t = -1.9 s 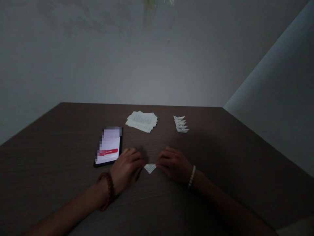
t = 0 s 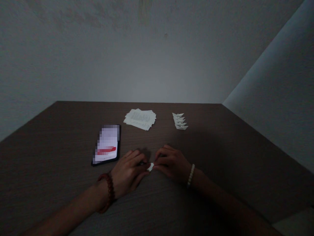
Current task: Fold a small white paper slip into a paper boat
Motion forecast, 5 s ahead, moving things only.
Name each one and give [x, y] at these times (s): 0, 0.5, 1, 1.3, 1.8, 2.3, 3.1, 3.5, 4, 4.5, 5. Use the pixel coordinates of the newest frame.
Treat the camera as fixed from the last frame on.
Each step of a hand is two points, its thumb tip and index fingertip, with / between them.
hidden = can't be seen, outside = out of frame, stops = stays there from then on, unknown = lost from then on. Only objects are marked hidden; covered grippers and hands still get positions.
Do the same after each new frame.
left hand: [148, 171]/[151, 169] [147, 170]/[150, 171] [146, 166]/[147, 166] [147, 167]/[147, 166] [147, 167]/[149, 169] [147, 168]/[149, 172] [147, 166]/[147, 169] [146, 171]/[148, 170] [143, 171]/[142, 174] [144, 174]/[148, 174] [144, 176]/[146, 177]
right hand: [155, 168]/[156, 168] [156, 168]/[156, 168] [151, 167]/[155, 163] [152, 170]/[155, 164] [151, 168]/[155, 166] [151, 168]/[152, 169] [153, 164]/[154, 165] [153, 165]/[154, 167] [153, 165]/[154, 166] [157, 166]/[151, 167] [161, 167]/[155, 166]

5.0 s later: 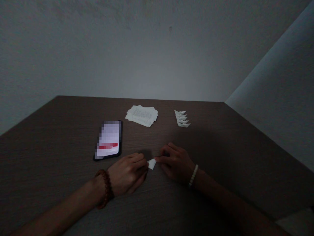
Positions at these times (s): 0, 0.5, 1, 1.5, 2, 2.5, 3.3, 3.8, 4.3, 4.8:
small folded white paper slip: [152, 164] [153, 162] [151, 162] [153, 163] [152, 163] [152, 163] [150, 161] [152, 155] [151, 158] [150, 158]
left hand: [146, 171]/[148, 173] [150, 167]/[149, 167] [150, 162]/[151, 162] [149, 164]/[150, 169] [148, 165]/[150, 171] [148, 164]/[151, 168] [150, 162]/[152, 165] [146, 156]/[150, 158] [150, 158]/[154, 157] [149, 158]/[153, 155]
right hand: [162, 163]/[156, 162] [162, 161]/[159, 162] [155, 160]/[160, 159] [155, 165]/[155, 164] [156, 164]/[155, 163] [155, 164]/[154, 162] [158, 159]/[158, 159] [159, 157]/[159, 155] [155, 164]/[155, 161] [154, 164]/[152, 158]

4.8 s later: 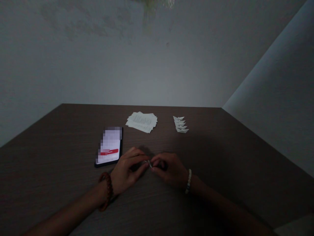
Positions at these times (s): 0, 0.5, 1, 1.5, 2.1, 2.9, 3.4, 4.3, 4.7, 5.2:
left hand: [148, 164]/[153, 161] [148, 163]/[151, 161] [149, 164]/[151, 161] [147, 165]/[151, 161] [146, 167]/[152, 164] [145, 170]/[154, 170] [148, 173]/[152, 176] [149, 173]/[151, 166] [149, 173]/[151, 165] [149, 167]/[149, 167]

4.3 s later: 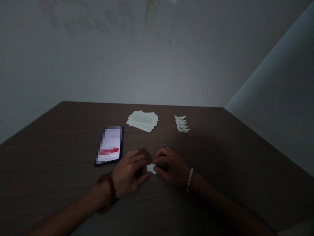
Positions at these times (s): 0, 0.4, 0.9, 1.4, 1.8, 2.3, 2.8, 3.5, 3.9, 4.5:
left hand: [150, 173]/[152, 166] [149, 173]/[152, 165] [150, 167]/[150, 167] [151, 168]/[149, 176] [150, 170]/[149, 173] [150, 170]/[149, 176] [149, 169]/[150, 174] [148, 168]/[151, 171] [148, 166]/[150, 169] [148, 164]/[149, 169]
right hand: [156, 170]/[152, 165] [155, 171]/[153, 165] [155, 165]/[157, 165] [153, 167]/[154, 167] [153, 166]/[156, 169] [151, 168]/[155, 171] [150, 170]/[153, 171] [151, 169]/[154, 171] [152, 167]/[154, 169] [155, 165]/[156, 168]

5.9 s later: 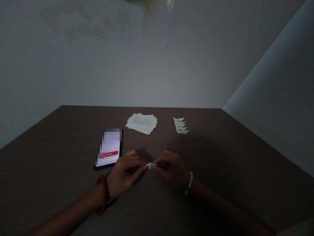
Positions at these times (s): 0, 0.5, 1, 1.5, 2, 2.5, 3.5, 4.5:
right hand: [152, 167]/[153, 167] [152, 169]/[151, 171] [154, 168]/[152, 171] [154, 169]/[152, 171] [158, 165]/[157, 164] [158, 168]/[155, 164] [157, 164]/[158, 168] [154, 165]/[155, 165]

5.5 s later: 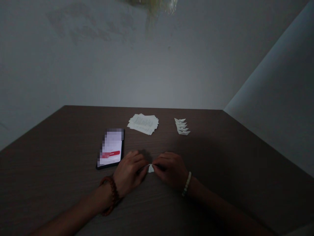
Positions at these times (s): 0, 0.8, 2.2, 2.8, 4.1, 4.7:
left hand: [148, 166]/[149, 169] [150, 171]/[153, 168] [149, 170]/[149, 173] [149, 174]/[150, 172] [148, 171]/[150, 175] [148, 168]/[150, 171]

